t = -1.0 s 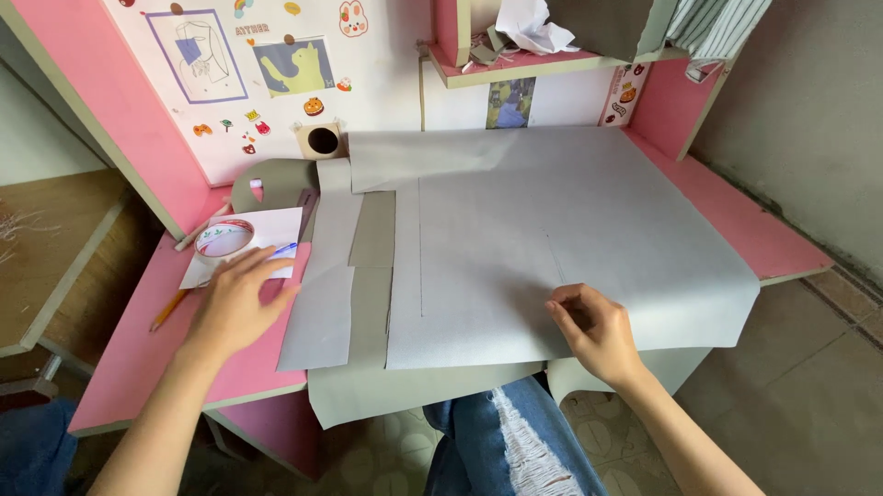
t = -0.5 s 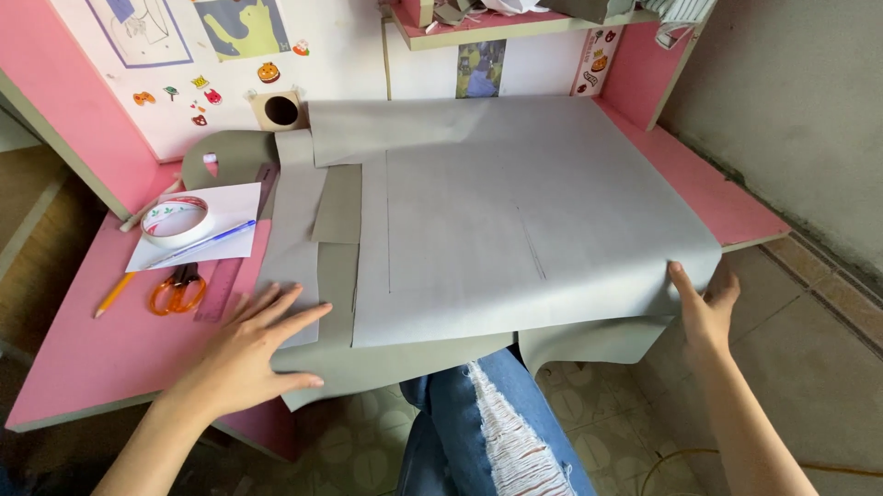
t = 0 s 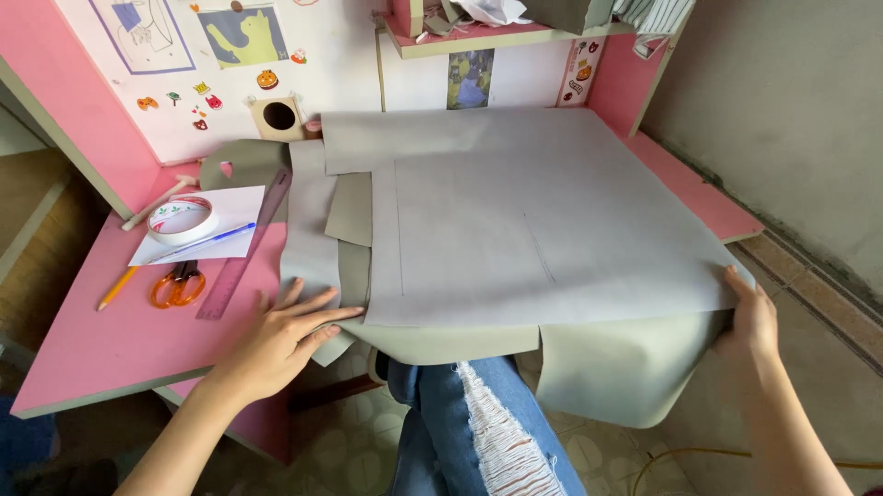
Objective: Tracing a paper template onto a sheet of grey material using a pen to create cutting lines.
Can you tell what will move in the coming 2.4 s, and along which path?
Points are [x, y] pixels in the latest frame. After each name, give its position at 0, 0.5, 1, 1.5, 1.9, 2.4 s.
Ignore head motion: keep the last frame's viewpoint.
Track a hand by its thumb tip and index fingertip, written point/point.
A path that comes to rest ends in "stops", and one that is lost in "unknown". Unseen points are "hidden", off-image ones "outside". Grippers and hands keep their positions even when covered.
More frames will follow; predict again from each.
large grey material sheets: [504, 234] [572, 221] [552, 276] [542, 276] [500, 239] [495, 247]
white paper template: [207, 227] [207, 227] [196, 257] [193, 230] [196, 218] [194, 218]
white tape roll: [182, 219] [182, 219] [174, 250] [166, 223] [170, 215] [171, 214]
blue ballpoint pen: [204, 242] [204, 242] [240, 276] [221, 250] [224, 239] [222, 238]
left hand: [329, 330]/[359, 312] [369, 267]/[353, 294] [267, 263]/[271, 245] [252, 244]/[258, 237] [250, 238]/[259, 231] [251, 241]/[251, 226]
right hand: [725, 266]/[726, 267] [882, 226]/outside [849, 237]/[863, 235] [777, 208]/[777, 215] [521, 97]/[541, 75] [538, 200]/[550, 162]

